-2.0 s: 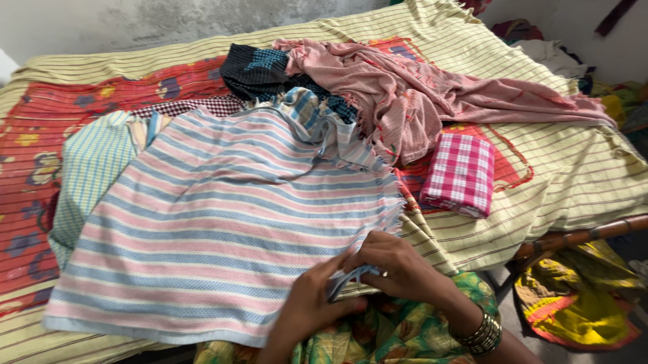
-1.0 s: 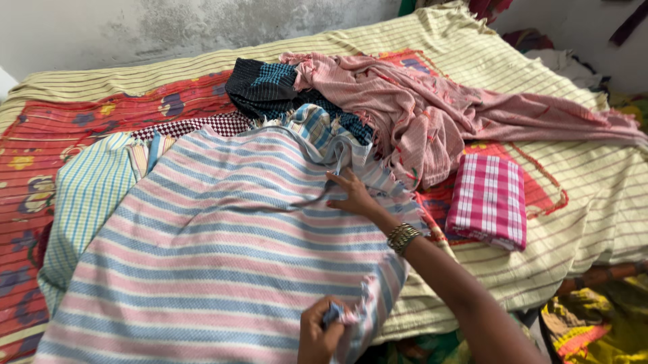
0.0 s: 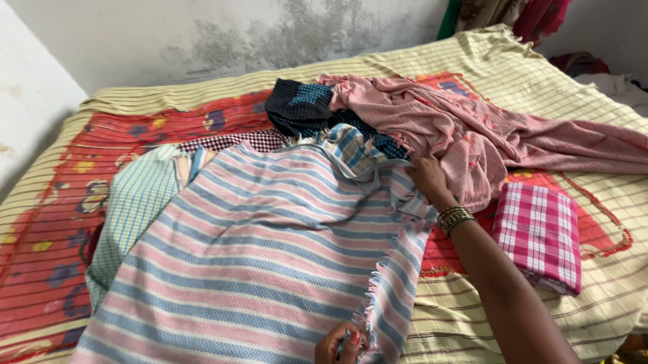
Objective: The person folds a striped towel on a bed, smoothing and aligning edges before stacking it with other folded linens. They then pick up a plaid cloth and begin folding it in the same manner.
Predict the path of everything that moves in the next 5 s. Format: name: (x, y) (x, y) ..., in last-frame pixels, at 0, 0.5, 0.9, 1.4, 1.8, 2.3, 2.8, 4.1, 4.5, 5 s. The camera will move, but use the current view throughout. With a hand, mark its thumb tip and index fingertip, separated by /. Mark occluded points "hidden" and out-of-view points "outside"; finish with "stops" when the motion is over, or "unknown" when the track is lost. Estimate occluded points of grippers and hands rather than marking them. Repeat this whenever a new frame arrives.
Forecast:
pink and blue striped towel: (263, 258) (273, 261) (343, 277) (310, 282) (272, 245) (271, 258) (273, 256) (356, 242) (348, 159) (339, 321)
left hand: (355, 329)/(357, 337) (340, 359)/(326, 334) outside outside/(238, 362) (142, 297)/(130, 303) (136, 301)/(121, 319) (126, 281)/(81, 297) (153, 325)/(148, 300) (32, 196)/(25, 192) outside
right hand: (405, 168)/(412, 167) (457, 146)/(467, 153) (561, 142)/(560, 150) (502, 157)/(491, 152) (332, 112)/(329, 113) (320, 151)/(330, 129) (396, 201)/(406, 193) (528, 132)/(508, 126) (645, 104)/(621, 94) (540, 327)/(531, 321)

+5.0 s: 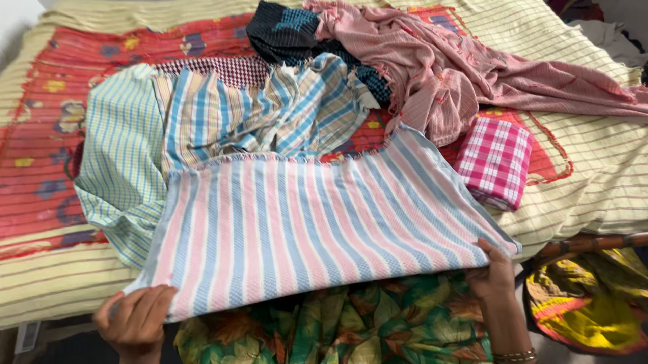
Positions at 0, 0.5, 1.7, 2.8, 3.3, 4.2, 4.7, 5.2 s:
pink and blue striped towel: (314, 227) (313, 201) (296, 188) (297, 182) (300, 185) (322, 181) (316, 181) (301, 192)
left hand: (168, 287)/(171, 288) (162, 201)/(166, 194) (315, 199)/(301, 171) (319, 198)/(306, 171) (318, 197)/(304, 172) (222, 185)/(198, 172) (182, 220)/(169, 235) (135, 217)/(133, 230)
right hand: (481, 238)/(475, 235) (453, 160)/(448, 160) (364, 163)/(373, 140) (437, 160)/(442, 148) (450, 155)/(459, 144) (309, 221)/(307, 202) (309, 220)/(309, 212) (306, 233)/(310, 230)

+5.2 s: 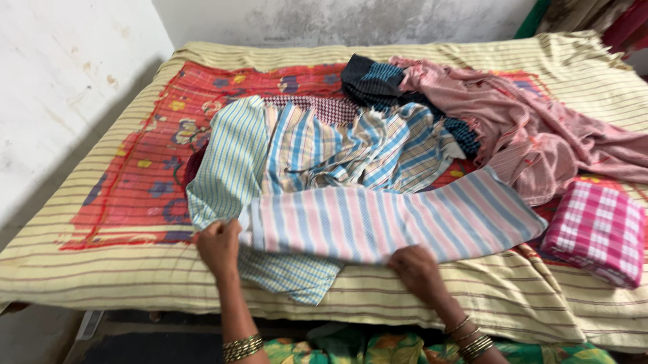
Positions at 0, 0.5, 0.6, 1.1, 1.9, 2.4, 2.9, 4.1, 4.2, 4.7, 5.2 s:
pink and blue striped towel: (390, 222) (383, 224) (381, 225) (379, 228) (373, 231) (372, 231) (375, 229) (407, 226) (406, 228) (409, 230) (407, 245)
left hand: (236, 223)/(231, 234) (308, 215)/(297, 206) (356, 228)/(348, 210) (384, 237)/(376, 210) (426, 242)/(413, 216) (433, 237)/(417, 213) (446, 214)/(423, 190) (388, 223)/(396, 210) (362, 234)/(371, 218) (307, 204)/(306, 198) (280, 288)/(294, 271)
right hand: (392, 264)/(396, 262) (363, 276)/(364, 240) (358, 270)/(358, 237) (460, 220)/(477, 202) (475, 219)/(485, 199) (450, 205)/(465, 181) (451, 194)/(459, 174) (587, 255)/(583, 243) (595, 264)/(592, 250) (588, 228)/(585, 216) (625, 255)/(621, 249)

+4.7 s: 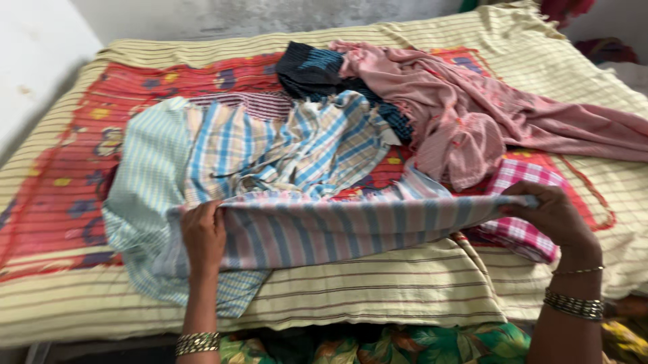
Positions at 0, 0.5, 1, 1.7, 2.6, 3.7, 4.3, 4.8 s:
pink and blue striped towel: (329, 227) (328, 244) (315, 284) (313, 138) (301, 231) (319, 219) (332, 216) (322, 220)
left hand: (222, 209)/(220, 203) (190, 305)/(206, 284) (71, 318)/(64, 303) (57, 162)/(64, 151) (153, 202)/(144, 206) (164, 239)/(162, 235) (179, 239)/(162, 248) (165, 238)/(165, 238)
right hand: (503, 210)/(501, 198) (540, 233)/(536, 227) (541, 216)/(548, 207) (551, 141)/(554, 140) (425, 190)/(430, 187) (405, 194)/(410, 183) (370, 229)/(375, 208) (347, 239)/(352, 213)

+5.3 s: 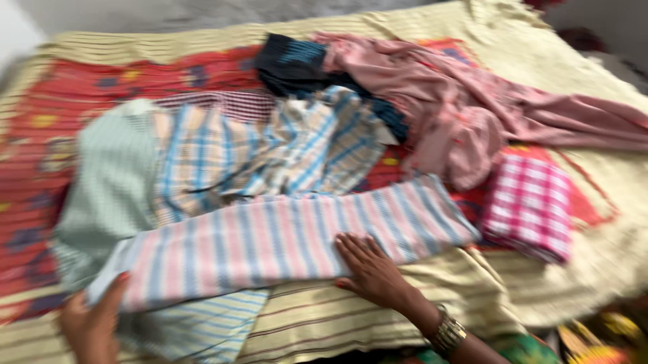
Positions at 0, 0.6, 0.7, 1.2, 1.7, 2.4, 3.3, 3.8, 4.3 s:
pink and blue striped towel: (289, 243) (277, 242) (278, 243) (296, 235) (298, 244) (289, 244) (284, 254) (287, 245) (268, 259)
left hand: (128, 279)/(115, 289) (343, 263)/(323, 231) (366, 272)/(348, 236) (382, 273)/(367, 237) (394, 272)/(371, 235) (376, 214)/(367, 196) (387, 213)/(374, 197) (389, 213)/(378, 196) (338, 243)/(340, 230)
right hand: (336, 283)/(339, 240) (357, 268)/(364, 230) (367, 263)/(375, 226) (439, 228)/(456, 204) (465, 219)/(470, 232) (470, 235)/(476, 242) (449, 231)/(460, 224) (432, 236)/(442, 227) (407, 244)/(407, 227)

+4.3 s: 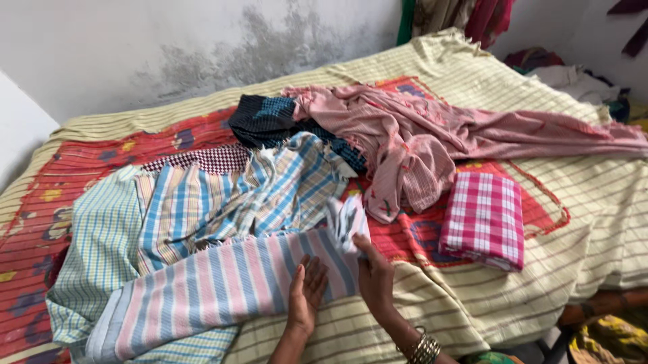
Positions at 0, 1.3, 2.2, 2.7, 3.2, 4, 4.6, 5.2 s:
pink and blue striped towel: (233, 285) (220, 284) (223, 286) (273, 269) (289, 274) (269, 279) (263, 274) (264, 277)
left hand: (300, 263)/(307, 252) (308, 260)/(301, 257) (341, 289)/(322, 260) (334, 288)/(332, 261) (338, 296)/(341, 268) (310, 279)/(295, 259) (312, 268)/(296, 242) (305, 268)/(301, 243)
right hand: (360, 256)/(357, 240) (341, 265)/(338, 259) (332, 266)/(343, 247) (385, 243)/(392, 211) (372, 251)/(396, 217) (343, 281)/(338, 265) (335, 291)/(321, 271) (322, 289)/(317, 270)

